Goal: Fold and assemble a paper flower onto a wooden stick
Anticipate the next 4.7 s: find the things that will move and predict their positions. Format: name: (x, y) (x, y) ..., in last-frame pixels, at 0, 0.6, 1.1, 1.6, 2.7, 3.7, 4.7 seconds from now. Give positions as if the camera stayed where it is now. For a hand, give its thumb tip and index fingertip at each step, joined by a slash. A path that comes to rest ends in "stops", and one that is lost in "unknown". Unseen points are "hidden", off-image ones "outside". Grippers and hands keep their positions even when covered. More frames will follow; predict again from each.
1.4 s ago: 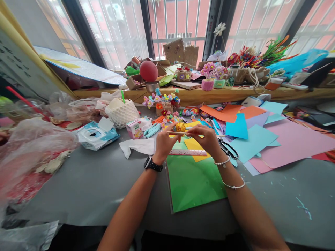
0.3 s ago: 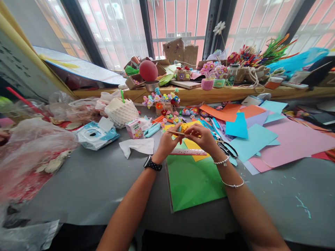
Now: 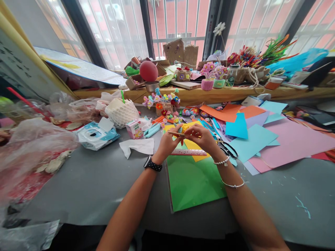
yellow paper flower: (182, 130) (178, 132) (177, 132) (177, 136) (178, 135) (181, 135) (179, 130)
wooden stick: (185, 135) (187, 134) (197, 135) (205, 136) (204, 135) (203, 135) (191, 132)
left hand: (184, 135)/(184, 124) (187, 138)/(184, 132) (181, 132)/(180, 129) (183, 136)/(182, 136) (183, 135)/(182, 136) (183, 135)/(183, 135) (184, 134)/(169, 117)
right hand: (185, 136)/(185, 135) (186, 135)/(184, 135) (187, 135)/(185, 135) (186, 136)/(184, 136) (185, 135)/(184, 136) (185, 131)/(187, 136) (187, 130)/(193, 136)

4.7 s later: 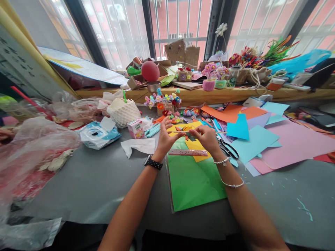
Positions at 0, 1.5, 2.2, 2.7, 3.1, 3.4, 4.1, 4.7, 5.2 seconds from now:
wooden stick: (193, 132) (206, 132) (205, 130) (209, 130) (208, 132) (205, 133) (203, 133) (204, 132) (188, 131)
left hand: (185, 134)/(170, 117) (181, 129)/(179, 125) (177, 128)/(180, 127) (177, 127)/(179, 127) (177, 127)/(177, 128) (177, 128)/(177, 129) (177, 128)/(178, 128) (177, 128)/(178, 128) (174, 126)/(176, 126)
right hand: (189, 130)/(194, 136) (185, 133)/(192, 135) (184, 135)/(189, 136) (185, 134)/(190, 135) (184, 135)/(192, 134) (184, 136)/(195, 136) (184, 136)/(195, 137) (184, 135)/(195, 137) (186, 133)/(198, 136)

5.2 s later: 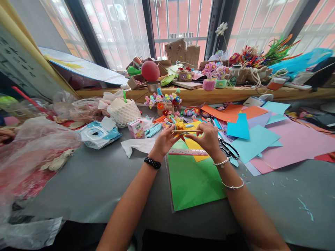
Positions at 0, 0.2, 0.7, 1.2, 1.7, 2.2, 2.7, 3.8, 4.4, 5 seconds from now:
yellow paper flower: (180, 128) (181, 130) (184, 128) (185, 131) (183, 129) (183, 127) (180, 127) (189, 135) (184, 135) (186, 133)
wooden stick: (187, 131) (191, 130) (191, 128) (192, 129) (190, 131) (190, 137) (187, 136) (200, 126) (201, 126) (191, 138)
left hand: (174, 126)/(175, 125) (176, 127)/(175, 124) (189, 137)/(182, 124) (189, 139)/(185, 125) (187, 136)/(183, 123) (184, 133)/(181, 122) (181, 131)/(178, 123) (182, 129)/(180, 129) (187, 134)/(186, 131) (186, 134)/(186, 130)
right hand: (185, 133)/(197, 136) (185, 135)/(192, 124) (187, 133)/(191, 127) (187, 134)/(192, 132) (189, 132)/(189, 129) (190, 131)/(189, 131) (192, 133)/(186, 127) (193, 128)/(192, 128) (188, 131)/(189, 129) (190, 132)/(188, 129)

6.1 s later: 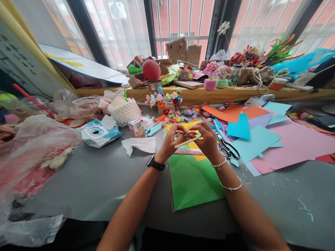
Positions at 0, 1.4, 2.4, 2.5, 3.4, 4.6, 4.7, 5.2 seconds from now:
yellow paper flower: (187, 135) (186, 139) (187, 149) stops
wooden stick: (187, 142) (189, 147) (203, 127) (198, 127) (196, 132) (191, 131) (190, 131) (188, 134)
left hand: (184, 133)/(185, 132) (184, 134)/(186, 134) (190, 140)/(187, 138) stops
right hand: (189, 133)/(190, 131) (187, 135)/(189, 134) (187, 138)/(192, 137) (188, 140)/(191, 139) stops

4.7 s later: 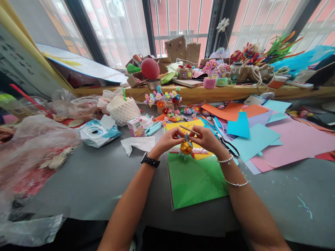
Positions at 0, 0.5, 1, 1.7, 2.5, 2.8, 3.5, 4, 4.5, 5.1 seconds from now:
yellow paper flower: (186, 148) (186, 147) (186, 146) (187, 146) (188, 135) stops
wooden stick: (189, 130) (187, 133) (183, 142) (185, 145) (192, 127) (188, 134) (190, 129) stops
left hand: (187, 140)/(184, 138) (188, 139)/(184, 138) (188, 137)/(183, 136) (188, 137)/(183, 133) (191, 140)/(192, 133) (190, 138)/(191, 131) (188, 140)/(191, 135) stops
right hand: (188, 138)/(193, 138) (189, 138)/(192, 139) (190, 138)/(191, 139) (189, 135)/(187, 136) (193, 130)/(193, 130) (194, 129)/(192, 129) (192, 131)/(188, 130) stops

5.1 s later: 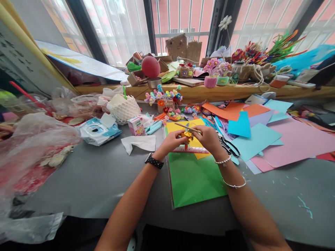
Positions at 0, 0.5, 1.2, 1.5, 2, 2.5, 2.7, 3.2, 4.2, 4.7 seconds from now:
yellow paper flower: (187, 137) (186, 136) (186, 133) (187, 130) (187, 131) (188, 131) (187, 132) (186, 127) hidden hidden
wooden stick: (188, 128) (187, 128) (200, 124) (209, 120) (213, 120) (211, 121) (211, 122) (217, 116) (192, 128) (187, 125)
left hand: (191, 139)/(191, 136) (194, 145)/(190, 130) (190, 139)/(189, 135) (191, 137)/(189, 133) (191, 137)/(189, 134) (191, 138)/(189, 136) (191, 138)/(189, 137) (189, 134)/(187, 127) unknown
right hand: (192, 132)/(189, 132) (196, 131)/(192, 131) (199, 132)/(190, 128) (201, 129)/(192, 124) (202, 129)/(192, 123) (202, 131)/(190, 126) (201, 132)/(190, 126) (201, 123)/(196, 116) (188, 133)/(189, 132) (196, 125)/(193, 131)

